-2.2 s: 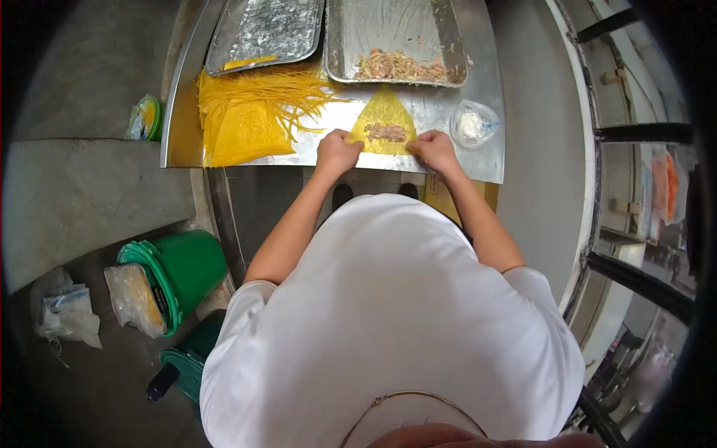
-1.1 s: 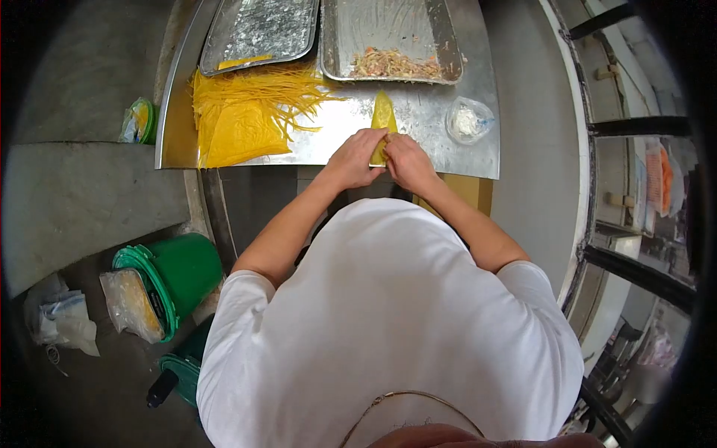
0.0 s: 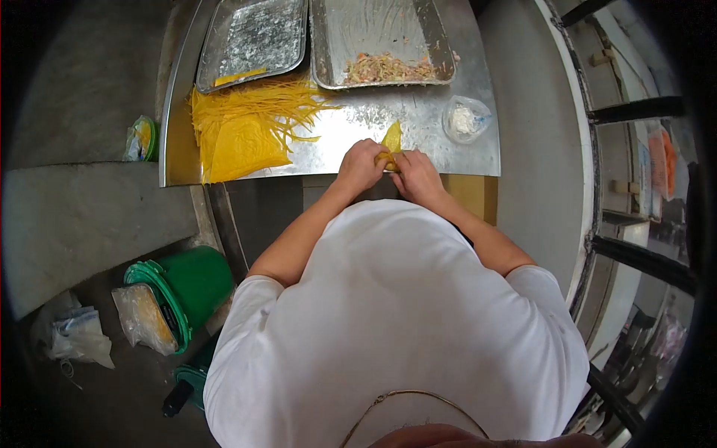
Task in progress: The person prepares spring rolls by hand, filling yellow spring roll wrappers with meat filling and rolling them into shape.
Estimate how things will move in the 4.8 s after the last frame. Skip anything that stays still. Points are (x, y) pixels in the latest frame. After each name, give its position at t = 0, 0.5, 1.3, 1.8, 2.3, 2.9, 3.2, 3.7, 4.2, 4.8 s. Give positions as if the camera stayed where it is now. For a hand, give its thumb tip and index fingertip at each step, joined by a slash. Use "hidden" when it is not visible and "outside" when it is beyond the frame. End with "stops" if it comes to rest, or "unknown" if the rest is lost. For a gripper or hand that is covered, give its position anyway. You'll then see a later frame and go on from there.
yellow spring roll wrapper with filling: (390, 150) (392, 146) (396, 144) (396, 149) (395, 150) (396, 149) (395, 149) (394, 148) (392, 138) (396, 127)
left hand: (382, 161)/(384, 148) (385, 164)/(385, 153) (389, 156)/(389, 143) (391, 162)/(390, 147) (389, 162)/(390, 149) (390, 162)/(390, 149) (389, 161)/(389, 150) (390, 158)/(390, 147) (390, 147)/(391, 136) (391, 131)/(392, 119)
right hand: (396, 169)/(395, 160) (395, 166)/(397, 158) (429, 142)/(431, 125) (479, 131)/(466, 107) (414, 145)/(393, 130) (482, 146)/(469, 118) (447, 143)/(428, 116) (411, 159)/(404, 139) (399, 149)/(399, 137) (399, 138)/(400, 117)

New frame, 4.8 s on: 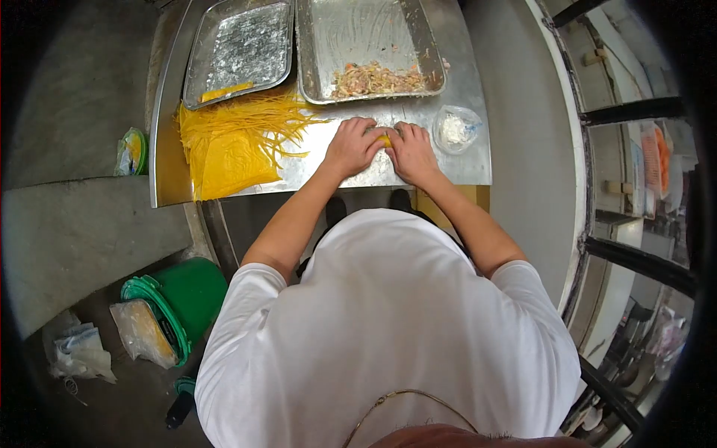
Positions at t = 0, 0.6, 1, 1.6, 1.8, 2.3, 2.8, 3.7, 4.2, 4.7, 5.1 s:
yellow spring roll wrapper with filling: (385, 141) (370, 141) (284, 103) (264, 83) stops
yellow spring roll wrapper: hidden hidden hidden hidden hidden (229, 163) (224, 166) (218, 179) (221, 164) (209, 148) (213, 169)
left hand: (380, 144)/(381, 132) (249, 149)/(245, 139) (249, 159)/(239, 149) (249, 159)/(240, 149) (247, 160)/(238, 149) (249, 181)/(243, 174) (234, 178)/(233, 175) (221, 205)/(213, 199) (207, 153)/(196, 148) (193, 128)/(198, 127) (197, 145)/(200, 150)
right hand: (388, 151)/(390, 130) (379, 149)/(372, 127) (285, 100)/(277, 89) (265, 78)/(261, 82) (256, 69)/(251, 65) (279, 161)/(276, 157) (248, 180)/(248, 173) (232, 173)/(235, 168) (225, 148)/(220, 137) (201, 120)/(205, 115) (242, 74)/(247, 72)

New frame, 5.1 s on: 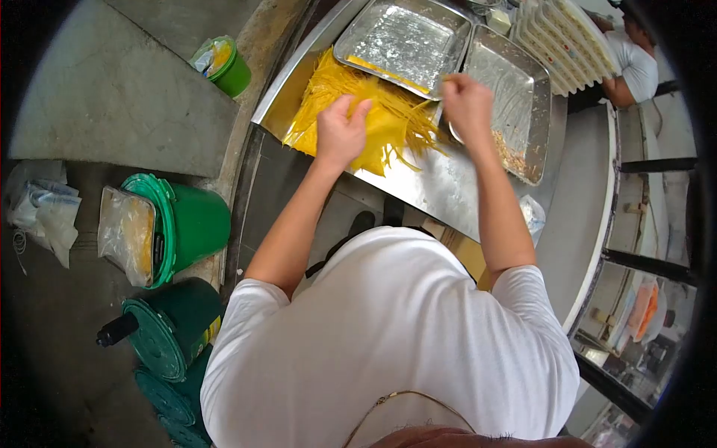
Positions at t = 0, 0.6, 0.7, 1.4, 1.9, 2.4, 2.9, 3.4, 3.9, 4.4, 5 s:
yellow spring roll wrapper: (367, 134) (325, 169) (328, 172) (371, 145) (439, 173) (462, 193) stops
portion of meat filling: hidden hidden hidden hidden hidden hidden hidden (481, 140) (490, 137) (452, 194) (458, 198)
left hand: (372, 103)/(365, 109) (330, 157)/(326, 153) (337, 158)/(334, 154) (350, 132)/(344, 132) (341, 122)/(335, 103) (445, 192)/(454, 181) (446, 181)/(454, 170) (438, 194)/(440, 187) (436, 193)/(439, 186) (434, 199)/(437, 186) (433, 199)/(437, 185)
right hand: (448, 81)/(446, 82) (379, 71)/(376, 63) (376, 81)/(369, 66) (401, 151)/(401, 154) (461, 181)/(459, 184) (508, 204)/(507, 200) (508, 202)/(505, 194) (485, 145)/(479, 144) (492, 142)/(482, 137) (451, 203)/(448, 196) (463, 199)/(462, 196)

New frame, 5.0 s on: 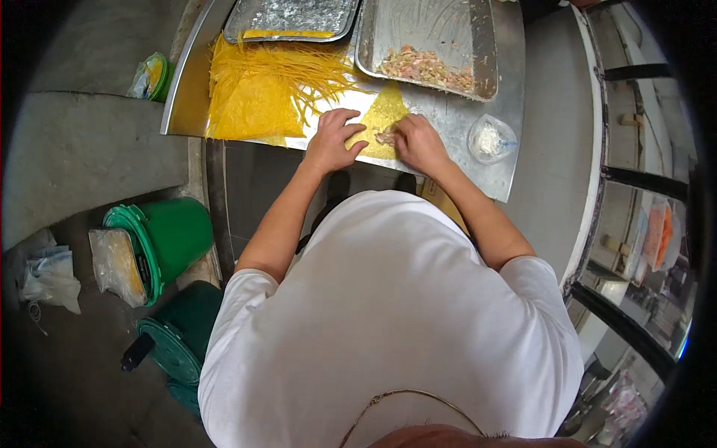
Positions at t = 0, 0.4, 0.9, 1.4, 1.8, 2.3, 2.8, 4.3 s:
portion of meat filling: (387, 137) (387, 137) (387, 137) (387, 137) (387, 137) (387, 137) (387, 137) (365, 135)
right hand: (398, 136)/(396, 133) (408, 75)/(401, 69) (402, 78)/(397, 76) (394, 133)/(386, 127) (401, 141)/(396, 132) (439, 85)/(434, 79) (459, 69)/(453, 66) (387, 137)/(386, 135)

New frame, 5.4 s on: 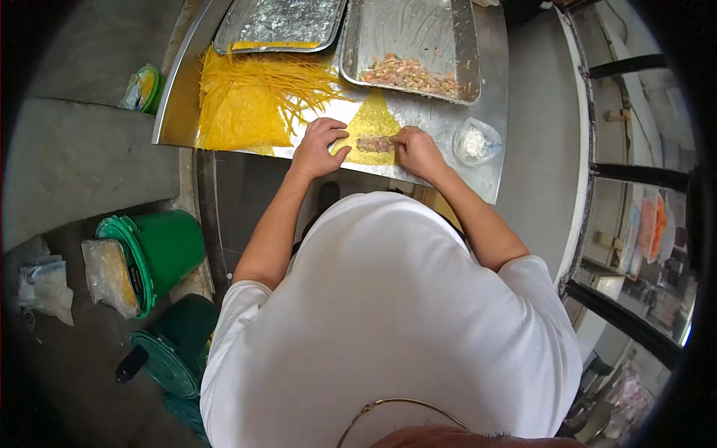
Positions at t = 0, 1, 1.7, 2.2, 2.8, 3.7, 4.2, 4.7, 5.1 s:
yellow spring roll wrapper: (372, 134) (375, 136) (377, 138) (384, 135) (377, 138) (385, 146) stops
portion of meat filling: (374, 143) (376, 145) (375, 148) (388, 149) hidden hidden hidden hidden hidden
left hand: (347, 147)/(344, 137) (350, 155)/(339, 155) (352, 152)/(345, 153) (382, 163)/(379, 149) (372, 177)/(381, 136) (375, 164)/(383, 153) (376, 163)/(381, 150) (378, 147)/(377, 137) (378, 154)/(382, 140)
right hand: (399, 143)/(395, 142) (409, 145)/(413, 148) (407, 153)/(407, 157) (400, 153)/(402, 152) (382, 165)/(383, 159) (390, 174)/(390, 156) (385, 167)/(388, 156) (389, 153)/(391, 146) (423, 149)/(427, 130)

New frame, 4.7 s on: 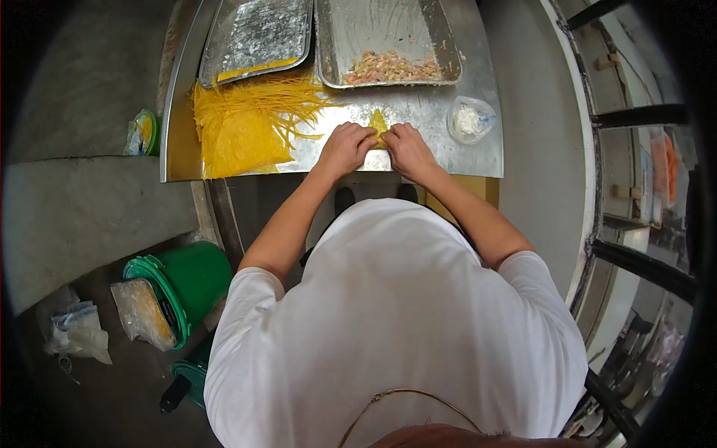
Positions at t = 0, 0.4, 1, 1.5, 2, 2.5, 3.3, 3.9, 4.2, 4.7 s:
yellow spring roll wrapper: (378, 133) (381, 137) (386, 147) stops
left hand: (373, 145)/(371, 135) (376, 151)/(376, 136) (380, 160)/(381, 147) stops
right hand: (386, 147)/(387, 140) (416, 137)/(416, 118) (480, 129)/(469, 106) (405, 136)/(382, 123) (482, 139)/(476, 113) (474, 135)/(464, 108) (417, 152)/(408, 126) (463, 158)/(468, 130) (465, 157)/(466, 130) (477, 149)/(472, 121)

